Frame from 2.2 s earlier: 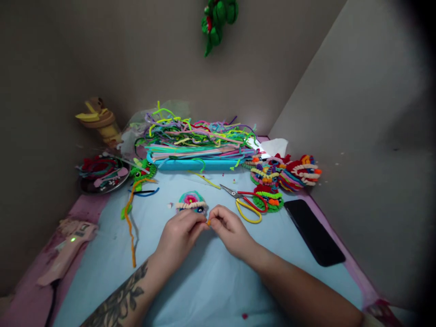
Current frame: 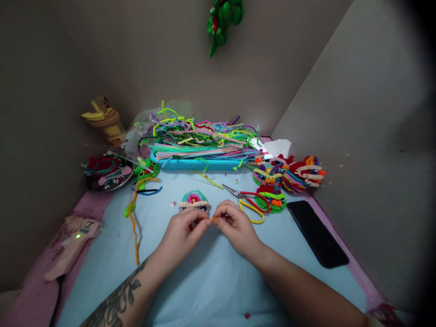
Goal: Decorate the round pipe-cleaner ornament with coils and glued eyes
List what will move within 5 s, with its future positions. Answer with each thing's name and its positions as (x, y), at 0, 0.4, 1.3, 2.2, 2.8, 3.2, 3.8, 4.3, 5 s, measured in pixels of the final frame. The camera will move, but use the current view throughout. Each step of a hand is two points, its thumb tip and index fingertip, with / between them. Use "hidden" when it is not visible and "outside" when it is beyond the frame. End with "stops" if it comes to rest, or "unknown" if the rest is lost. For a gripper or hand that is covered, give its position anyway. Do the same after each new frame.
short orange pipe cleaner with red bead: (214, 220) (216, 223) (215, 217) (214, 222) (214, 225) (213, 226) (215, 223) (215, 232) (212, 230)
left hand: (209, 220)/(209, 224) (211, 223)/(204, 229) (214, 220)/(209, 226) (211, 224)/(215, 218) (216, 224)/(210, 228) (214, 224)/(209, 228) (216, 225)/(215, 216) (212, 231)/(223, 227) (213, 227)/(218, 230)
right hand: (212, 217)/(215, 220) (217, 225)/(217, 221) (213, 218)/(211, 216) (214, 223)/(214, 214) (212, 224)/(214, 222) (212, 226)/(208, 225) (213, 224)/(217, 228) (213, 235)/(220, 231) (213, 234)/(211, 237)

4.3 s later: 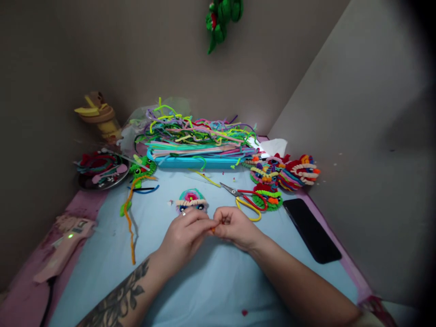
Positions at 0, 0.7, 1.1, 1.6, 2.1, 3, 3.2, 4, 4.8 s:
short orange pipe cleaner with red bead: (213, 230) (210, 228) (213, 215) (212, 209) (206, 219) (211, 209) (213, 211) (210, 214) (209, 214)
left hand: (210, 228)/(221, 224) (211, 225)/(216, 227) (209, 216)/(211, 212) (203, 210)/(204, 208) (202, 208)/(202, 213) (202, 209)/(203, 207) (204, 213)/(206, 212) (201, 211)/(203, 211) (205, 215)/(209, 210)
right hand: (211, 232)/(217, 229) (211, 232)/(209, 235) (214, 216)/(216, 215) (215, 210)/(217, 208) (213, 218)/(210, 225) (215, 209)/(217, 210) (218, 209)/(217, 209) (213, 214)/(211, 214) (211, 217)/(213, 221)

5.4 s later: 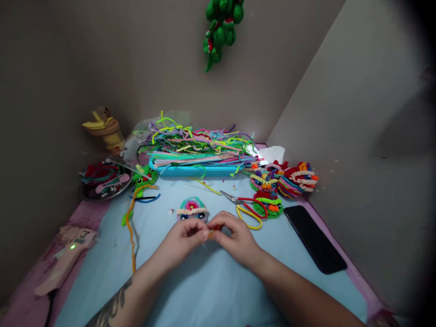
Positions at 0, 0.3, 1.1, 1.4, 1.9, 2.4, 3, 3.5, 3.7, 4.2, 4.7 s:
right hand: (209, 233)/(207, 229) (211, 229)/(208, 232) (210, 235)/(217, 239) (209, 235)/(214, 236) (211, 235)/(212, 231) (210, 231)/(213, 233) (211, 238)/(209, 236) (210, 233)/(215, 235) (211, 233)/(216, 238) (209, 234)/(210, 232) (212, 233)/(212, 236)

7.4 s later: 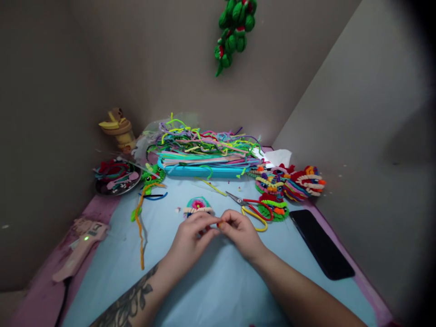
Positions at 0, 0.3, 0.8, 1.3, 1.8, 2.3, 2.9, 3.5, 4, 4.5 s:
short orange pipe cleaner with red bead: (219, 223) (218, 226) (220, 220) (218, 222) (218, 221) (217, 222) (216, 223) (215, 227) (215, 228) (211, 219)
left hand: (217, 229)/(222, 221) (215, 228)/(219, 224) (215, 224)/(217, 219) (214, 225)/(217, 224) (212, 224)/(216, 224) (211, 226)/(217, 222) (213, 227)/(218, 219) (211, 225)/(219, 224) (214, 228)/(222, 220) (211, 218)/(216, 218)
right hand: (218, 223)/(224, 228) (220, 229)/(218, 228) (221, 221)/(221, 222) (221, 221)/(218, 224) (220, 220)/(218, 223) (217, 222)/(220, 227) (217, 221)/(219, 226) (216, 222)/(219, 234) (217, 223)/(218, 236) (220, 222)/(219, 222)

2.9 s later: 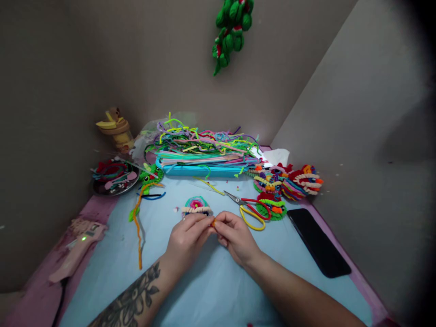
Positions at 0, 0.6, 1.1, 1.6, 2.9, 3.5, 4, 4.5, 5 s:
short orange pipe cleaner with red bead: (213, 223) (212, 227) (213, 227) (208, 219) (216, 231) (215, 229) (218, 229) (218, 231) (206, 217)
black smartphone: (318, 242) (318, 242) (318, 242) (318, 242) (318, 242) (318, 242) (318, 242) (318, 242) (311, 235)
left hand: (211, 227)/(216, 219) (209, 225)/(217, 224) (211, 227)/(219, 220) (208, 217)/(214, 217) (217, 228)/(219, 236) (217, 224)/(214, 237) (215, 225)/(216, 237) (219, 230)/(217, 242) (208, 216)/(210, 219)
right hand: (214, 221)/(216, 225) (214, 221)/(217, 233) (214, 222)/(216, 235) (217, 222)/(217, 221) (218, 228)/(212, 225) (217, 229)/(210, 221) (218, 229)/(215, 226) (211, 236)/(213, 227) (300, 228)/(322, 215)

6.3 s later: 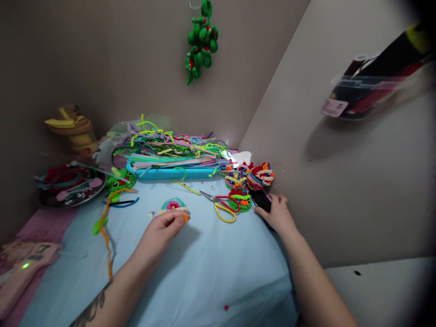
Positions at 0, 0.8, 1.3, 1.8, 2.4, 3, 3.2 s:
short orange pipe cleaner with red bead: (185, 218) (195, 228) (193, 227) (188, 223) (192, 225) stops
left hand: (187, 216)/(191, 218) (195, 225)/(199, 226) (195, 226)/(197, 233) (190, 216)/(188, 223) (195, 221)/(194, 226) (194, 221)/(196, 230) (197, 223)/(195, 236)
right hand: (257, 206)/(267, 195) (196, 229)/(190, 226) (197, 230)/(191, 219) (189, 225)/(184, 206) (194, 227)/(187, 221) (194, 225)/(192, 220) (193, 229)/(192, 222)

